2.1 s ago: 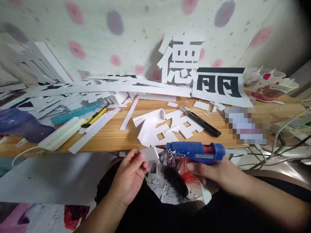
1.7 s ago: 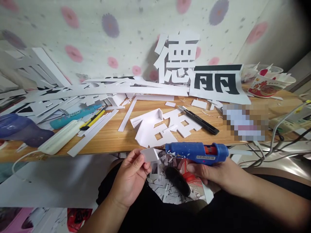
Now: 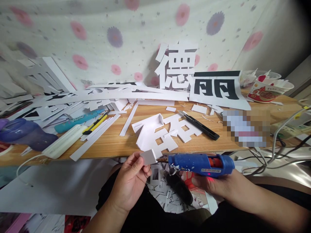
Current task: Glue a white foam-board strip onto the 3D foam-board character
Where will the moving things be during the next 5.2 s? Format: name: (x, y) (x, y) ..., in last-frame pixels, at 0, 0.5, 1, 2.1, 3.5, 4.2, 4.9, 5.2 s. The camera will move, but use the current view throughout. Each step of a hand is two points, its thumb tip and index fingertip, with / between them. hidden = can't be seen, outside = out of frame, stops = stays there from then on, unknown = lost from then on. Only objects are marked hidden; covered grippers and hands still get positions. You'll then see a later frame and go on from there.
blue hot glue gun: (199, 164) (204, 165) (203, 163) (204, 159) (203, 168) (202, 173) (204, 168) (205, 167)
small white foam-board strip: (149, 157) (149, 152) (151, 155) (154, 154) (154, 151) stops
left hand: (144, 158)/(141, 156) (147, 158)/(143, 156) (151, 164)/(148, 162) (155, 164)/(152, 163) (154, 162)/(150, 163) (152, 159)/(148, 162) (154, 161)/(149, 163) (154, 161)/(149, 166)
right hand: (192, 179)/(191, 179) (194, 177)/(197, 178) (188, 170)/(202, 175) (191, 167)/(204, 173) (189, 175)/(202, 182) (189, 178)/(196, 184) (191, 173)/(200, 181) (194, 172)/(202, 180)

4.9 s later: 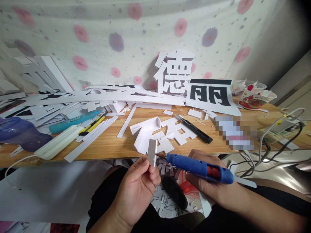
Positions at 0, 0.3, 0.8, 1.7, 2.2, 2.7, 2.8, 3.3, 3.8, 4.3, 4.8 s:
blue hot glue gun: (198, 168) (199, 167) (200, 170) (202, 170) (200, 174) (200, 177) (200, 177) (205, 170) (204, 168) (205, 171) (208, 167)
small white foam-board strip: (152, 152) (151, 151) (153, 152) (155, 156) (153, 153) (152, 152) (153, 152) (155, 155) (156, 155) (155, 155) (158, 158)
left hand: (151, 162)/(147, 163) (151, 161)/(147, 166) (152, 161)/(147, 164) (154, 166)/(151, 173) (152, 163)/(149, 167) (152, 162)/(148, 166) (152, 163)/(148, 167) (154, 165)/(151, 171) (155, 164)/(151, 171) (155, 164)/(151, 172) (157, 168)/(152, 174)
right hand: (187, 173)/(194, 181) (189, 172)/(196, 180) (188, 174)/(193, 182) (190, 177)/(197, 184) (188, 179)/(188, 184) (188, 183)/(193, 189) (189, 182)/(194, 189) (192, 175)/(199, 183) (192, 173)/(200, 180) (193, 174)/(201, 183) (196, 170)/(206, 179)

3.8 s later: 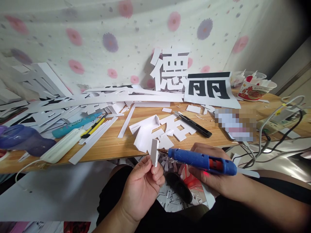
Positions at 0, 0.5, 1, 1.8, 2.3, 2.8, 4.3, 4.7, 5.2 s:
blue hot glue gun: (201, 161) (202, 164) (205, 160) (214, 156) (212, 156) (213, 155) (297, 165) outside outside
small white foam-board strip: (155, 152) (154, 152) (157, 155) (158, 160) (162, 163) (160, 161) hidden hidden hidden
right hand: (190, 167)/(197, 173) (190, 168)/(199, 176) (193, 163)/(204, 172) (201, 167)/(215, 171) (202, 169)/(211, 171) (204, 169)/(213, 170) (303, 185)/(310, 180) outside outside

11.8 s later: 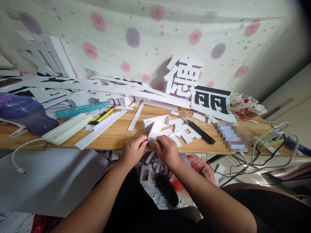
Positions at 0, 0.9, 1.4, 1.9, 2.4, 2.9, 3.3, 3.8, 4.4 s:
small white foam-board strip: (152, 141) (152, 142) (151, 142) (152, 141) (152, 141) (150, 141) (150, 142) (163, 142) (162, 142)
white 3D foam-board character with partial side walls: (169, 131) (169, 131) (169, 131) (169, 131) (169, 131) (168, 134) (168, 132) (176, 129) (175, 129)
black utility knife: (200, 131) (200, 131) (200, 131) (200, 131) (200, 131) (199, 129) (193, 127) (184, 147) (177, 148)
left hand: (146, 141)/(148, 140) (147, 140)/(148, 138) (148, 138)/(148, 141) (146, 139)/(145, 140) (126, 127)/(123, 122) (149, 129)/(144, 119) (148, 128)/(144, 123) (148, 129)/(153, 124) (148, 133)/(159, 131)
right hand: (156, 142)/(154, 143) (158, 141)/(154, 138) (157, 141)/(153, 139) (162, 140)/(158, 133) (241, 134)/(239, 132) (209, 135)/(203, 131) (201, 132)/(196, 127) (195, 155)/(184, 143) (190, 156)/(175, 137)

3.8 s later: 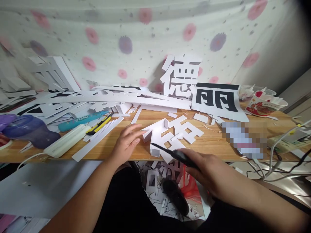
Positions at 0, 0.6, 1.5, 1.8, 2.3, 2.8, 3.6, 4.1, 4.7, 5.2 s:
black utility knife: (179, 156) (171, 157) (170, 156) (170, 157) (169, 157) (170, 159) (170, 162) (170, 163) stops
left hand: (139, 138)/(145, 132) (141, 142)/(152, 139) (140, 142)/(153, 140) (138, 142)/(153, 140) (133, 143)/(152, 139) (133, 144)/(153, 139) (133, 145)/(153, 139) (139, 144)/(153, 140) (133, 145)/(153, 139) (133, 146)/(153, 140)
right hand: (188, 168)/(177, 153) (184, 167)/(167, 146) (181, 166)/(165, 146) (183, 167)/(166, 147) (187, 169)/(167, 149) unknown

